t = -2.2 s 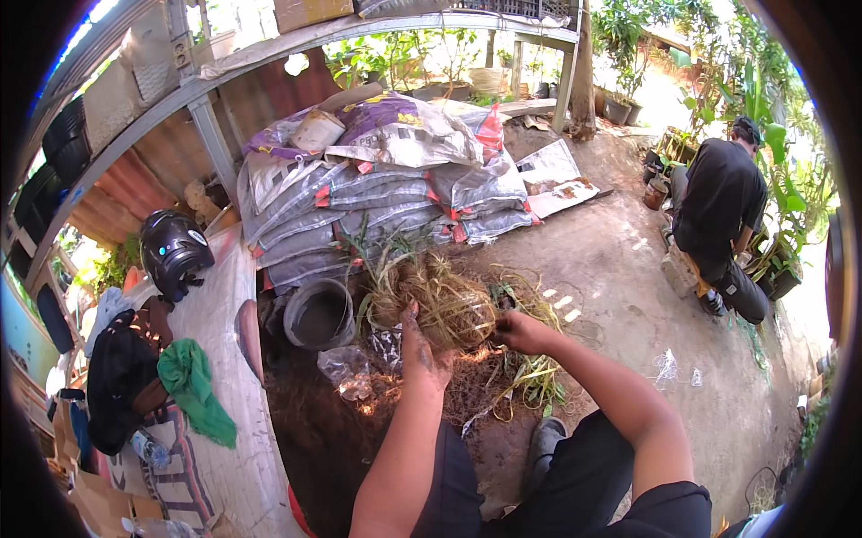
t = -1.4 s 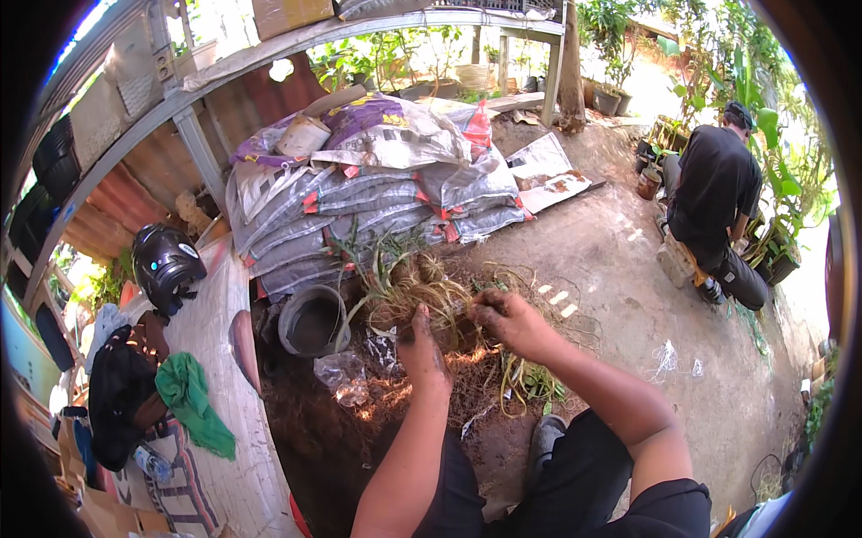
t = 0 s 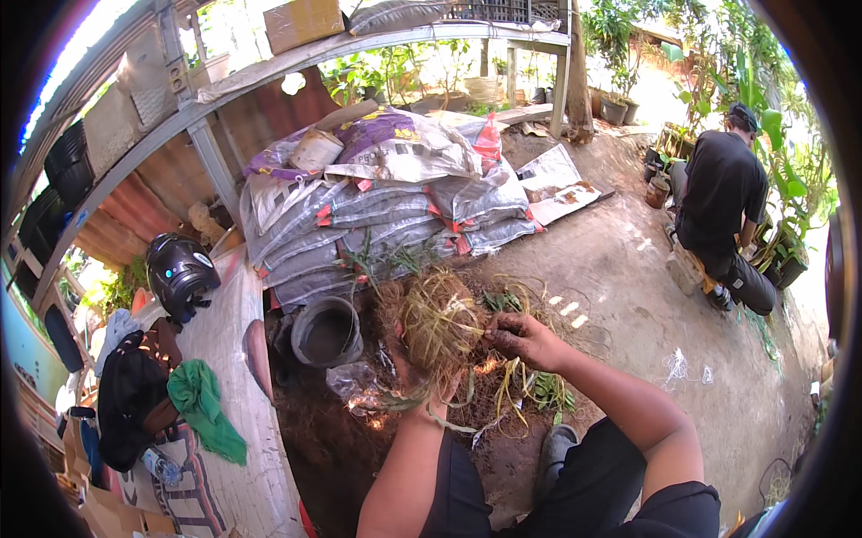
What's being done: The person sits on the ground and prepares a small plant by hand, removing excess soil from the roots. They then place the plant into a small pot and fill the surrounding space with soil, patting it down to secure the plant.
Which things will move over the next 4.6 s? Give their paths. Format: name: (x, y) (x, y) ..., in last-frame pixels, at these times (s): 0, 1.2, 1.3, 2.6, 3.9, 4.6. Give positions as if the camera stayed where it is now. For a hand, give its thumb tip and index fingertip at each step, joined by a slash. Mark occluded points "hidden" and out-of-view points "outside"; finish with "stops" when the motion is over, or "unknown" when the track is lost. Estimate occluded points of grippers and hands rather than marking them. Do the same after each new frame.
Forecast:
plant with fiber-wrapped root ball: (439, 323) (461, 339) (455, 339) (459, 346) (418, 334) (381, 329)
yellowish binding strand: (475, 330) (511, 311) (509, 313) (500, 310) (481, 305) (492, 320)
left hand: (396, 323)/(433, 304) (417, 330)/(455, 312) (410, 331)/(450, 312) (414, 333)/(440, 324) (380, 332)/(404, 311) (343, 335)/(369, 301)
right hand: (489, 335)/(490, 343) (520, 313)/(520, 306) (521, 317)/(521, 310) (511, 312)/(511, 319) (501, 313)/(497, 308) (568, 339)/(558, 333)

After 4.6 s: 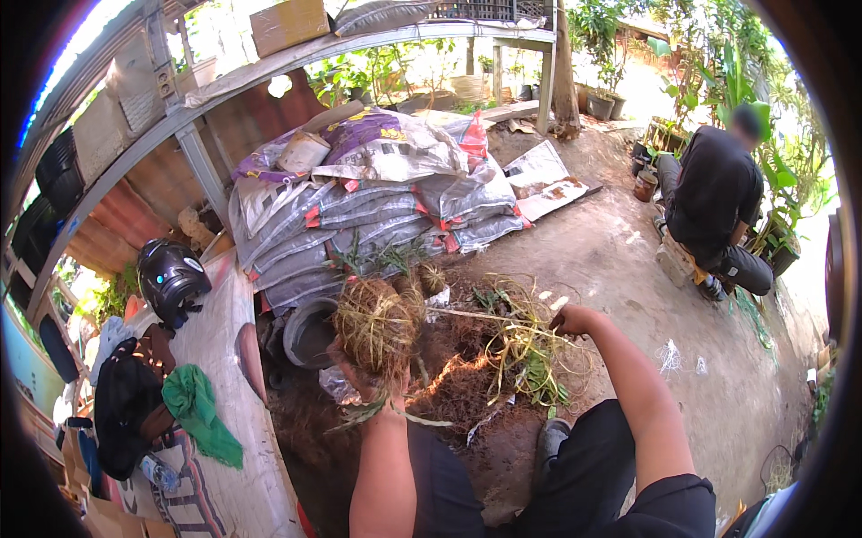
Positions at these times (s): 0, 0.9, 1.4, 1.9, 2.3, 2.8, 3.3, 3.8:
plant with fiber-wrapped root ball: (374, 325) (435, 332) (470, 347) (424, 321) (406, 327) (393, 328) (376, 324) (372, 326)
yellowish binding strand: (485, 316) (472, 308) (500, 301) (449, 349) (438, 374) (435, 388) (424, 368) (429, 366)
left hand: (337, 333)/(362, 298) (384, 328)/(419, 309) (432, 328)/(446, 329) (392, 322)/(414, 306) (366, 331)/(392, 307) (354, 334)/(377, 306) (342, 329)/(361, 298) (340, 332)/(361, 300)
right hand: (562, 333)/(551, 327) (483, 287)/(462, 303) (496, 272)/(498, 267) (463, 350)/(461, 332) (458, 374)/(446, 355) (451, 389)/(435, 368) (456, 388)/(437, 371) (457, 385)/(458, 402)

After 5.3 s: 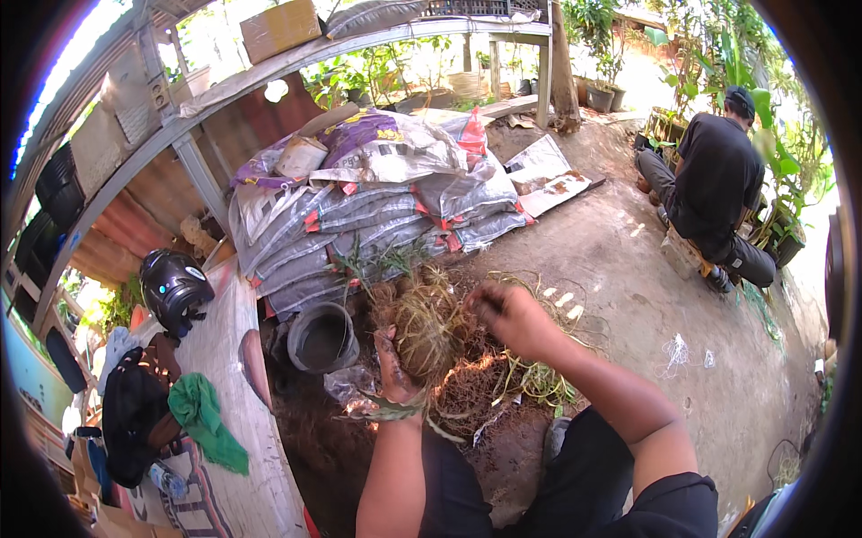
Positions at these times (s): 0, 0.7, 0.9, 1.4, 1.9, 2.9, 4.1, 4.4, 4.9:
plant with fiber-wrapped root ball: (426, 331) (429, 328) (429, 331) (449, 338) (453, 332) (422, 320) (430, 327) (446, 336) (447, 336)
yellowish binding strand: (465, 304) (440, 344) (449, 331) (462, 327) (440, 351) (422, 368) (467, 310) (474, 300) (473, 303)
left hand: (387, 329)/(412, 318) (393, 333)/(417, 321) (395, 333)/(414, 320) (413, 331)/(431, 321) (438, 328)/(441, 327) (400, 325)/(423, 314) (392, 328)/(414, 313) (424, 327)/(432, 321) (455, 338)/(432, 313)
right hand: (477, 303)/(475, 301) (456, 373)/(445, 354) (463, 350)/(454, 337) (471, 339)/(463, 325) (456, 373)/(447, 352) (451, 404)/(433, 389) (480, 325)/(471, 319) (492, 306)/(483, 297) (482, 303)/(479, 308)

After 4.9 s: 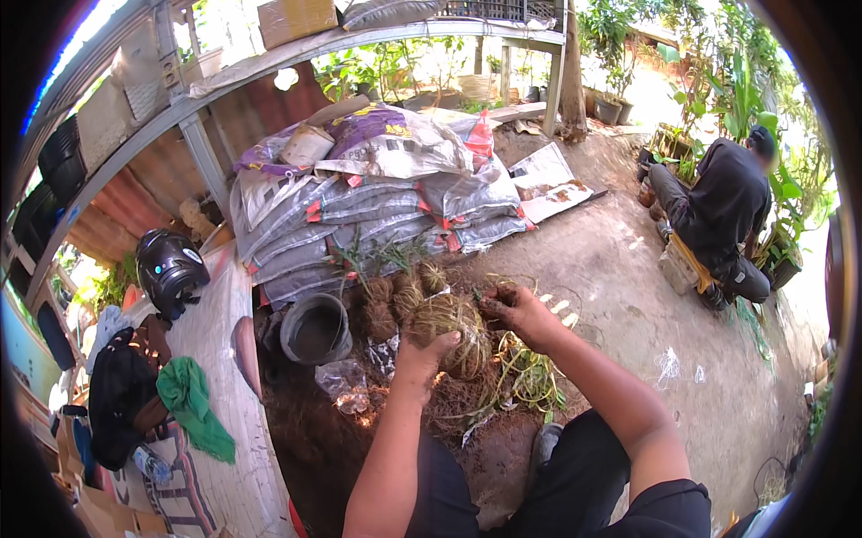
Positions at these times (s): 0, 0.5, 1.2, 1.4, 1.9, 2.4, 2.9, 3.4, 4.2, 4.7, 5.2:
plant with fiber-wrapped root ball: (448, 334) (433, 322) (430, 312) (444, 317) (468, 367) (470, 364) (425, 324) (426, 294) (440, 262) (445, 279) (433, 282)
left hand: (457, 336)/(434, 310) (450, 325)/(413, 303) (430, 318)/(410, 304) (423, 313)/(422, 303) (479, 395)/(456, 329) (478, 384)/(455, 328) (398, 328)/(413, 307) (391, 299)/(410, 286) (428, 266)/(434, 270) (433, 285)/(431, 292) (441, 306)/(429, 298)
right hand: (485, 303)/(481, 307) (471, 310)/(467, 302) (450, 358)/(463, 291) (467, 357)/(472, 289) (495, 397)/(462, 341) (496, 386)/(469, 333) (502, 313)/(510, 290) (430, 315)/(436, 273) (439, 281)/(450, 255) (443, 298)/(457, 281) (434, 304)/(446, 285)

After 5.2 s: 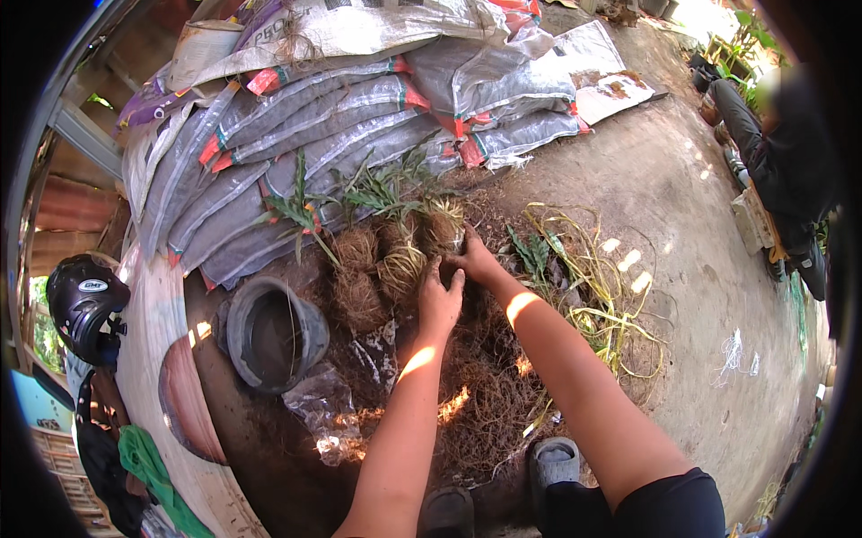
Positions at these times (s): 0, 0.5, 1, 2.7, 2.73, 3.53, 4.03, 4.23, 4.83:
left hand: (459, 271)/(437, 254) (439, 289)/(432, 286) (416, 373)/(393, 361) (304, 427)/(294, 427) (303, 426)/(293, 426) (306, 453)/(294, 436) (347, 450)/(331, 430) (357, 441)/(338, 428) (387, 422)/(367, 414)
right hand: (446, 256)/(463, 221) (486, 240)/(502, 227) (514, 272)/(518, 249) (396, 361)/(405, 339) (390, 363)/(400, 341) (449, 369)/(461, 334) (512, 372)/(523, 336) (518, 367)/(525, 336) (478, 396)/(483, 382)

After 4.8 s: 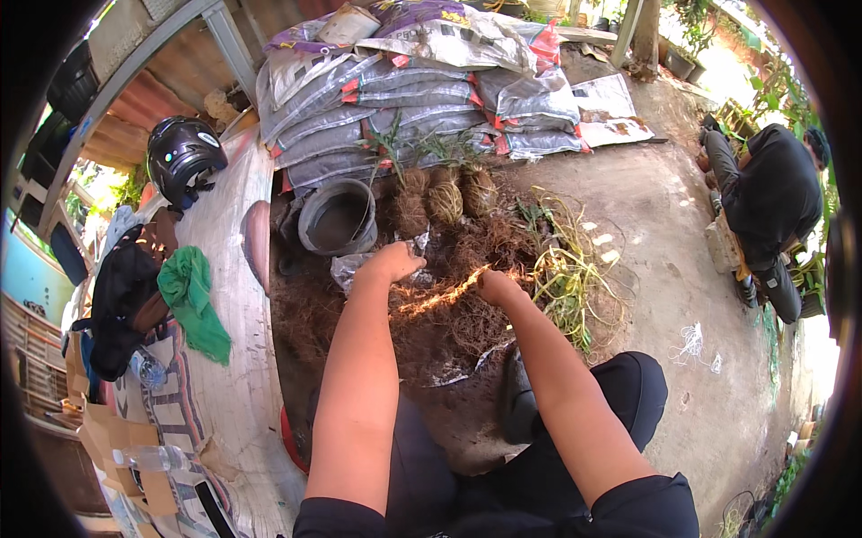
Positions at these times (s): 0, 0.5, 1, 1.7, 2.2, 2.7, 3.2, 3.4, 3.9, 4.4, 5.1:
left hand: (422, 262)/(407, 262) (354, 243)/(348, 250) (322, 233)/(328, 237) (378, 214)/(387, 222) (470, 277)/(474, 278) (446, 303)/(435, 291) (450, 316)/(441, 309) (448, 309)/(435, 309) (443, 310)/(434, 305) (444, 305)/(431, 302) (419, 233)/(404, 242)
right hand: (478, 289)/(483, 284) (382, 248)/(380, 252) (340, 221)/(347, 220) (341, 221)/(362, 218) (457, 272)/(468, 279) (472, 278)/(470, 280) (471, 294)/(473, 287) (473, 292)/(473, 285) (455, 270)/(458, 266) (448, 252)/(446, 252) (443, 239)/(438, 232)

